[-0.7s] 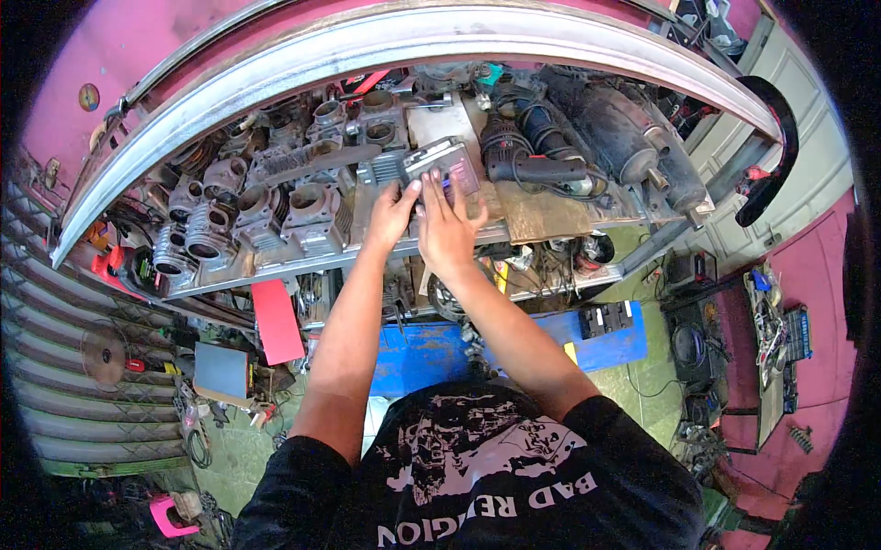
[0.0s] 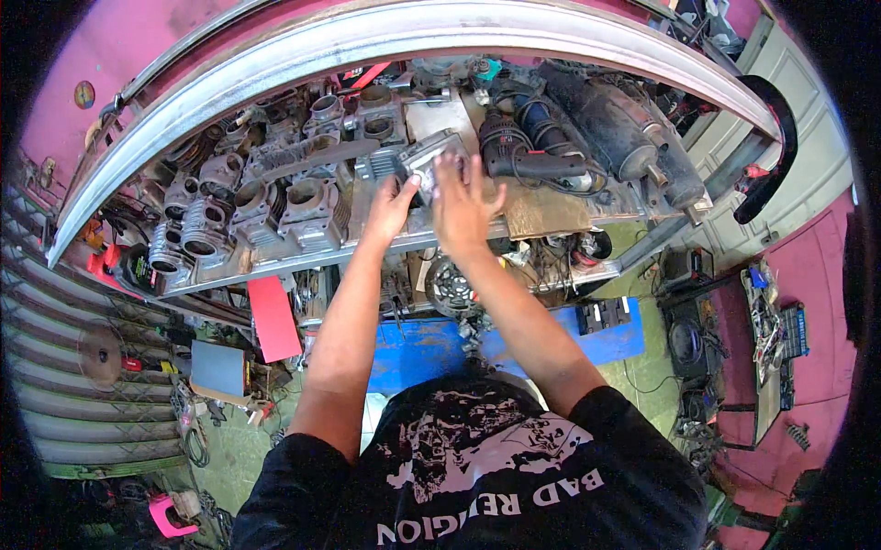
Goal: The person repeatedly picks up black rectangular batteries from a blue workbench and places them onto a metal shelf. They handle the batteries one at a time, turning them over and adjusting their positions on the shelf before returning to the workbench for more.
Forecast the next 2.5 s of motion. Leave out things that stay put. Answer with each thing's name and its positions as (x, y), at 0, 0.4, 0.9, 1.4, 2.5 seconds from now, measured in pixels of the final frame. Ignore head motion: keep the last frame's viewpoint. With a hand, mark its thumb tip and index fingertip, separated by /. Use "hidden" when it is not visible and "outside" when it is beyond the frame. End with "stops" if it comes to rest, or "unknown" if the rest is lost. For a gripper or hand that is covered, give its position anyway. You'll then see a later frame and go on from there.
left hand: (416, 175)/(414, 185) (418, 180)/(411, 181) (418, 186)/(408, 183) (422, 190)/(413, 187) (409, 194)/(382, 166)
right hand: (441, 195)/(440, 160) (445, 214)/(447, 178) (430, 214)/(431, 179) (457, 237)/(451, 208) (436, 207)/(468, 168)

